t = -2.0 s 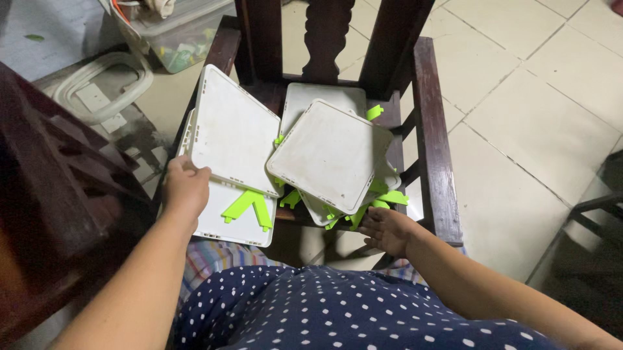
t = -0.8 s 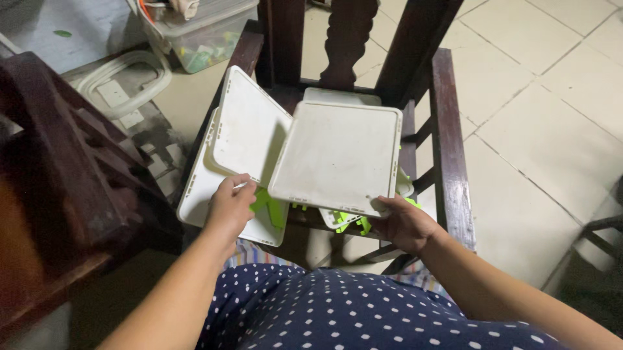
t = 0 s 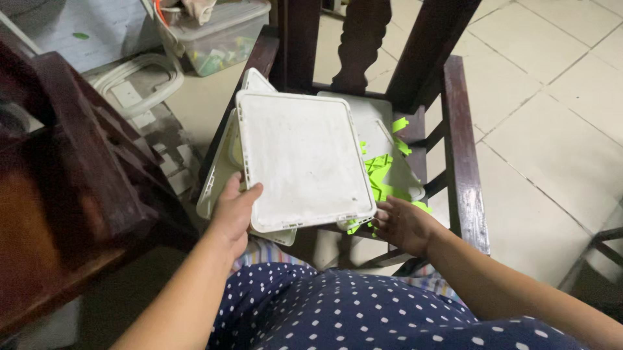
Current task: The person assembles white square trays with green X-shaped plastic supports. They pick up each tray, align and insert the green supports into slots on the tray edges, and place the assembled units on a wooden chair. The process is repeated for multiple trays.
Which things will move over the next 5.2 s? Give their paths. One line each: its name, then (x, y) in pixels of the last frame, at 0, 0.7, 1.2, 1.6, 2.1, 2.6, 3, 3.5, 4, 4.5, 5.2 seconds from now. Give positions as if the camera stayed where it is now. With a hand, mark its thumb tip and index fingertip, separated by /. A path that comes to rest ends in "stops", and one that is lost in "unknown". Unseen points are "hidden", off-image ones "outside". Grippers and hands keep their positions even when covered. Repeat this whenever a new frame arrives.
white square tray: (303, 160) (292, 164) (294, 163) (306, 165) (308, 166) (304, 171) (324, 177) (350, 180) (347, 184) (345, 178) (394, 141)
green X-shaped support: (378, 177) (378, 177) (369, 164) (374, 161) (398, 149) (398, 164) (436, 151) (477, 146) (477, 162) (460, 175) (543, 158)
left hand: (260, 187)/(255, 173) (256, 188)/(250, 174) (257, 185)/(252, 174) (266, 188)/(262, 176) (273, 186)/(267, 174) (279, 194)/(270, 181) (296, 194)/(291, 181) (325, 193)/(324, 184) (321, 207)/(317, 199) (325, 204)/(319, 204) (358, 169)/(360, 164)
right hand: (389, 198)/(379, 207) (375, 208)/(387, 203) (380, 196)/(394, 173) (388, 193)/(391, 176) (413, 181)/(421, 173) (433, 181)/(432, 182) (484, 176)/(486, 174) (510, 193)/(497, 192) (497, 217)/(495, 216) (493, 212)/(480, 204) (598, 195)/(593, 184)

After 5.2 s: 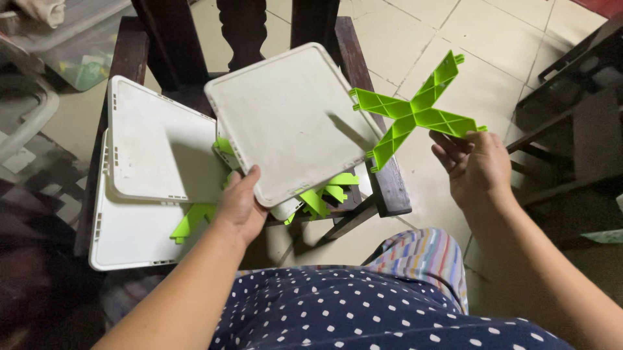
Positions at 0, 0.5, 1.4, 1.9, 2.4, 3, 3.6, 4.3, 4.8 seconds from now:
white square tray: (292, 122) (337, 143) (341, 146) stops
green X-shaped support: (415, 114) (433, 120) (429, 106) (425, 95) (413, 98) (414, 95) stops
left hand: (256, 166)/(260, 158) (301, 169)/(299, 166) (307, 185)/(295, 178) (304, 187)/(293, 181) stops
right hand: (469, 134)/(464, 124) (490, 128)/(495, 122) (472, 119)/(483, 112) (470, 106)/(478, 101) (446, 101)/(462, 98) (440, 95)/(451, 79) (450, 86)/(447, 84) (439, 87)/(438, 90) (438, 83)/(436, 89)

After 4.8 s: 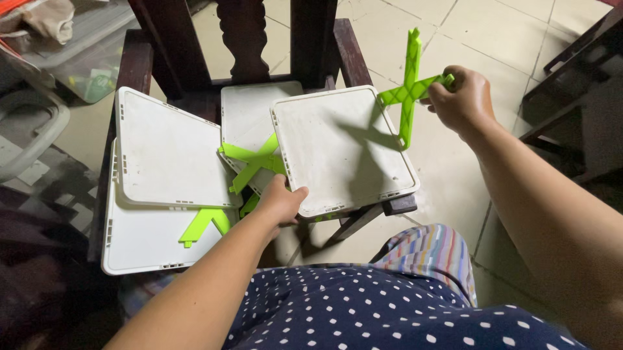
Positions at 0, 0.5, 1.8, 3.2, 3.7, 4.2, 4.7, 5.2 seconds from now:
right hand: (435, 82)/(433, 88) (434, 84)/(431, 91) (427, 89)/(418, 81) (421, 89)/(408, 82) (432, 85)/(422, 79) (412, 92)/(409, 84) (402, 126)/(404, 127) (399, 144)/(409, 150)

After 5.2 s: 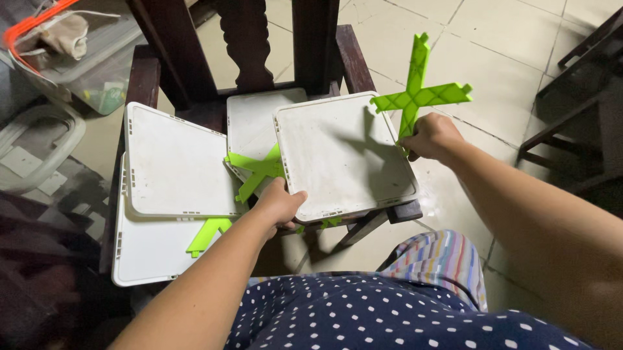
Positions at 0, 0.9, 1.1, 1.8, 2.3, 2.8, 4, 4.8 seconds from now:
white square tray: (345, 156) (345, 157) (345, 157) (345, 157) (345, 160) (343, 161) (271, 88) (282, 82)
green X-shaped support: (413, 98) (427, 103) (424, 103) (417, 101) (426, 108) (413, 112) (363, 146) (353, 142)
left hand: (306, 193)/(294, 189) (306, 194)/(293, 191) (306, 194)/(293, 192) (305, 194)/(292, 192) (305, 199)/(296, 197) (305, 196)/(306, 188) (298, 159)/(288, 147) (299, 163)/(291, 153)
right hand: (403, 146)/(413, 151) (403, 141)/(407, 151) (399, 142)/(405, 151) (401, 146)/(406, 155) (398, 147)/(401, 157) (397, 159)/(388, 160) (406, 124)/(391, 120) (380, 112)/(360, 122)

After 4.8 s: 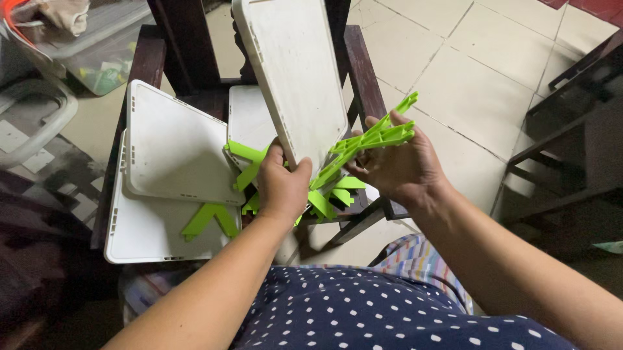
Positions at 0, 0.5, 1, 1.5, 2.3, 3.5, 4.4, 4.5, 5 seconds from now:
white square tray: (295, 78) (281, 115) (276, 72) (210, 47) (217, 31) (231, 40) (313, 111) (317, 116) (345, 136)
green X-shaped support: (362, 142) (395, 119) (409, 109) (367, 93) (377, 61) (377, 70) (409, 134) (409, 138) (417, 144)
left hand: (307, 160)/(299, 150) (306, 156)/(295, 147) (286, 142)/(300, 136) (269, 123)/(273, 122) (236, 83)/(233, 66) (249, 99)/(243, 97) (329, 173)/(335, 173) (335, 173)/(343, 172) (352, 186)/(358, 189)
right hand: (393, 114)/(371, 123) (428, 104)/(420, 111) (414, 100)/(424, 99) (371, 85)/(373, 75) (381, 50)/(373, 9) (380, 60)/(366, 28) (407, 107)/(400, 112) (408, 110)/(401, 116) (423, 112)/(416, 135)

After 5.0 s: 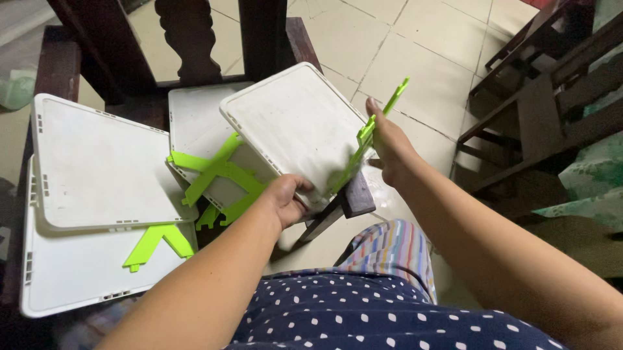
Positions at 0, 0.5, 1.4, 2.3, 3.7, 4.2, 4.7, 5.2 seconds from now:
white square tray: (297, 131) (285, 117) (246, 140) (224, 154) (208, 142) (215, 145) (228, 170) (212, 171)
green X-shaped support: (368, 134) (363, 125) (276, 94) (270, 99) (266, 98) (268, 102) (274, 130) (282, 129)
left hand: (310, 182)/(317, 184) (285, 157)/(283, 144) (148, 77)/(223, 92) (119, 97)/(166, 87) (100, 78)/(145, 67) (109, 79)/(157, 72) (142, 115)/(174, 112) (169, 135)/(187, 118)
right hand: (369, 102)/(367, 125) (374, 93)/(367, 113) (279, 91)/(264, 98) (249, 122)/(246, 87) (242, 120)/(238, 83) (244, 120)/(240, 84) (252, 147)/(248, 114) (258, 147)/(254, 108)

